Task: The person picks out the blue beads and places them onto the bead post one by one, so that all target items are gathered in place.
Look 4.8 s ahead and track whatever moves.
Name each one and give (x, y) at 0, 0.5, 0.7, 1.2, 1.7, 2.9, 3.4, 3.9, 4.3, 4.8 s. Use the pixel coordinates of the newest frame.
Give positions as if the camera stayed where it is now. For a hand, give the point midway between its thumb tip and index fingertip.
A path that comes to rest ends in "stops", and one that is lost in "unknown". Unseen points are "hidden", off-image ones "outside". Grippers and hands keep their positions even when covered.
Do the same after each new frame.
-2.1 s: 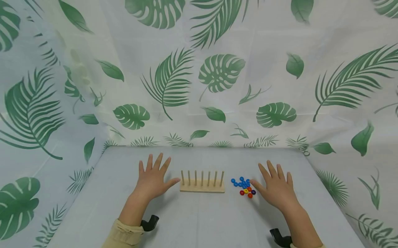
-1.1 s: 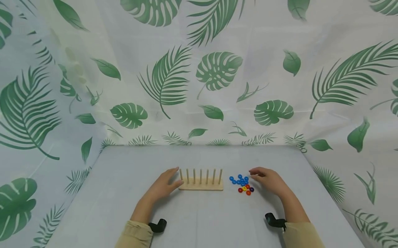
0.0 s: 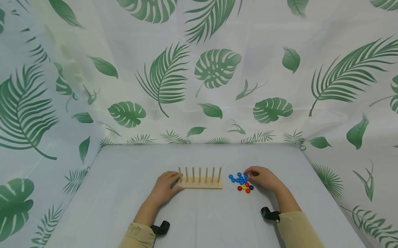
blue bead: (246, 176) (247, 175) (247, 174) (245, 166) (238, 162) (219, 166) (219, 170) (218, 174) stops
right hand: (252, 176) (253, 175) (253, 174) (250, 166) (242, 163) (224, 167) (225, 170) (224, 174) stops

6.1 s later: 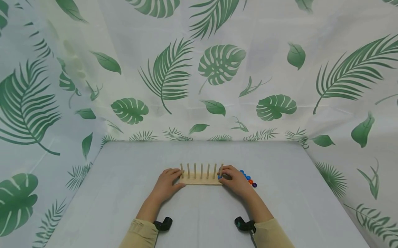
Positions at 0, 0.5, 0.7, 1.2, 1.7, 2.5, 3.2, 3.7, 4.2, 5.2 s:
blue bead: (248, 178) (248, 178) (248, 178) (248, 178) (248, 178) (249, 177) (249, 175) (250, 174) (250, 172) (237, 164)
right hand: (224, 177) (228, 172) (236, 167) (253, 167) (255, 173) (254, 174) (255, 175) (255, 174) (255, 173) (242, 166)

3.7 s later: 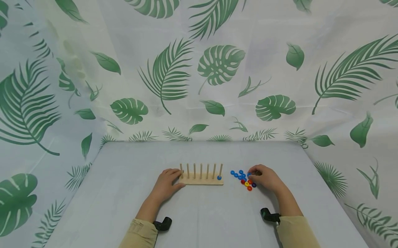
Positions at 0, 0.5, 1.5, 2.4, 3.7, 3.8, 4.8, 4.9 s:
blue bead: (249, 174) (249, 172) (237, 164) (224, 163) (221, 170) (220, 171) (220, 176) (220, 176)
right hand: (255, 174) (254, 173) (241, 166) (230, 163) (226, 171) (226, 171) (225, 177) (225, 176)

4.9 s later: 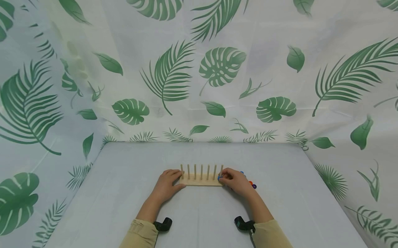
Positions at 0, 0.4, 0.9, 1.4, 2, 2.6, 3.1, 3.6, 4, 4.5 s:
right hand: (226, 177) (231, 171) (239, 166) (250, 165) (253, 172) stops

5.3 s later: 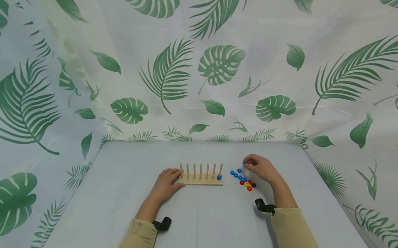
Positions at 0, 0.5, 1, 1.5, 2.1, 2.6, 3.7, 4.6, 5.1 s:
blue bead: (244, 163) (238, 160) (229, 160) (223, 162) (221, 166) (221, 170) (220, 174) stops
right hand: (249, 164) (243, 160) (235, 161) (228, 163) (227, 166) (226, 170) (226, 176) (234, 168) (249, 166)

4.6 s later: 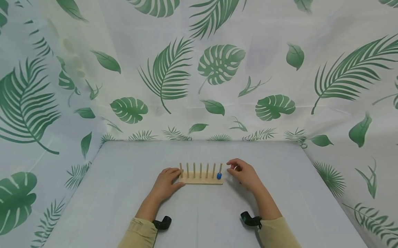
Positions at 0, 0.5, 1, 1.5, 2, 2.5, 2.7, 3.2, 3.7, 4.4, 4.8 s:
blue bead: (245, 178) (245, 178) (245, 178) (244, 177) (246, 174) (246, 173) (246, 173) (246, 172) (247, 171) (241, 163) (231, 162)
right hand: (234, 167) (248, 165) (251, 173) (251, 174) (252, 172) (251, 174) (251, 174) (251, 173) (252, 171) (246, 164) (236, 163)

